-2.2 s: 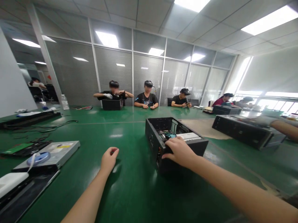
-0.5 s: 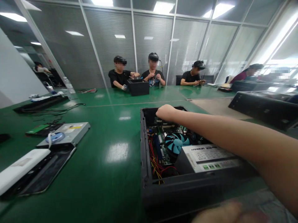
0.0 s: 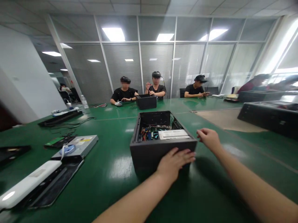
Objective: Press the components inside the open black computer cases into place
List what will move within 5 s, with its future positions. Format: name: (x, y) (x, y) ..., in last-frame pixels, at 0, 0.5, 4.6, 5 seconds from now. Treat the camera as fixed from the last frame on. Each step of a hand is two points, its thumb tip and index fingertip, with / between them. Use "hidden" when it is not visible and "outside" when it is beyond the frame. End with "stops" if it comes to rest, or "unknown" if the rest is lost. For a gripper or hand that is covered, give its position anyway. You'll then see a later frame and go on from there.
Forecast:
black computer case with teal fan: (162, 142) (160, 101) stops
black computer case with dark fan and red card: (147, 102) (147, 102) hidden (171, 182)
left hand: (180, 165)/(194, 159) (133, 142)/(127, 136) unknown
right hand: (197, 131)/(197, 135) (188, 140)/(187, 140) unknown

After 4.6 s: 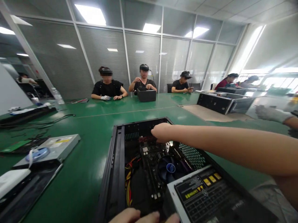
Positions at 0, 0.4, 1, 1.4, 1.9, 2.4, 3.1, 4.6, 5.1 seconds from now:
black computer case with teal fan: (147, 95) (147, 95) (147, 95) (147, 95) (147, 95) (147, 95) (147, 95) (183, 162) (189, 162)
black computer case with dark fan and red card: hidden (174, 175) (171, 179) (130, 121) (146, 93) stops

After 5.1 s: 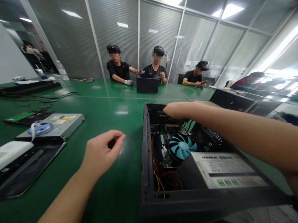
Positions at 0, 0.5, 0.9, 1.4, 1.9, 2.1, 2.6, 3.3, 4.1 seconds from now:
black computer case with teal fan: (198, 161) (190, 151) (178, 135) (147, 59) stops
black computer case with dark fan and red card: (148, 85) (148, 85) (148, 85) (148, 85) (148, 85) (148, 85) (148, 85) (148, 85) (217, 150)
right hand: (165, 119)/(167, 118) (180, 99)/(184, 102) (198, 123)/(196, 126) (185, 131)/(184, 134) (181, 136)/(180, 138) (182, 134)/(181, 138) (181, 136)/(179, 140) (183, 134)/(181, 134) (200, 195)/(194, 161)

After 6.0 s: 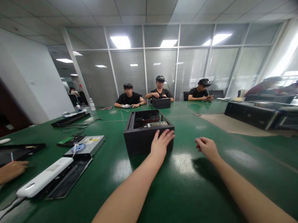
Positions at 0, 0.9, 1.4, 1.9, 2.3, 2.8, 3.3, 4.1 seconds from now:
black computer case with teal fan: (161, 102) (161, 102) (161, 102) (161, 102) (161, 102) (161, 102) (184, 128) (185, 189)
black computer case with dark fan and red card: (149, 130) (133, 104) stops
left hand: (167, 147)/(173, 137) (131, 149)/(130, 147) (133, 151)/(132, 151) (133, 151)/(133, 153) (133, 153)/(133, 155) stops
right hand: (196, 136)/(196, 140) (184, 149)/(182, 150) (185, 150)/(184, 151) (184, 150)/(181, 147) (184, 149)/(181, 143) (183, 148)/(180, 137) (171, 124)/(178, 124) (181, 157)/(174, 147)

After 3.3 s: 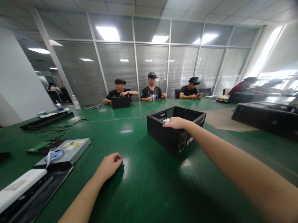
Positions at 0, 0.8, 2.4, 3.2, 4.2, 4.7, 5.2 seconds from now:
black computer case with teal fan: (177, 128) (182, 204) (167, 201) (123, 105) stops
black computer case with dark fan and red card: (121, 102) (121, 102) (121, 102) (121, 102) (121, 102) (121, 102) (185, 131)
left hand: (123, 159)/(122, 161) (121, 160)/(121, 159) (165, 203)/(166, 173) (136, 154)/(133, 147) (130, 159)/(129, 157) stops
right hand: (163, 125)/(171, 124) (176, 165)/(168, 153) (182, 114)/(182, 118) (177, 150)/(178, 155) (179, 148)/(177, 149) (175, 157)/(174, 139) (183, 135)/(186, 129)

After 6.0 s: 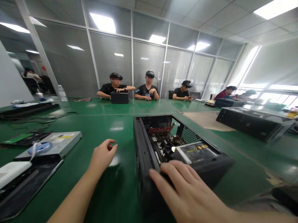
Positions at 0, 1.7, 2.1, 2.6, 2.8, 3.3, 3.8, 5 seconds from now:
black computer case with teal fan: (120, 97) (120, 97) (120, 97) (120, 97) (120, 97) (120, 97) (120, 97) (179, 171)
black computer case with dark fan and red card: (177, 155) (164, 169) (129, 109) (143, 99) stops
left hand: (117, 145)/(115, 143) (171, 200)/(196, 199) (148, 131)/(140, 126) (129, 150)/(124, 146) (130, 150)/(126, 146) (130, 152)/(128, 149) (126, 149)/(125, 147) (116, 145)/(115, 142)
right hand: (156, 208)/(150, 175) (186, 124)/(185, 127) (170, 136)/(168, 135) (168, 139)/(165, 138) (167, 141)/(165, 139) (167, 143)/(165, 141) (170, 136)/(170, 127) (157, 138)/(160, 133)

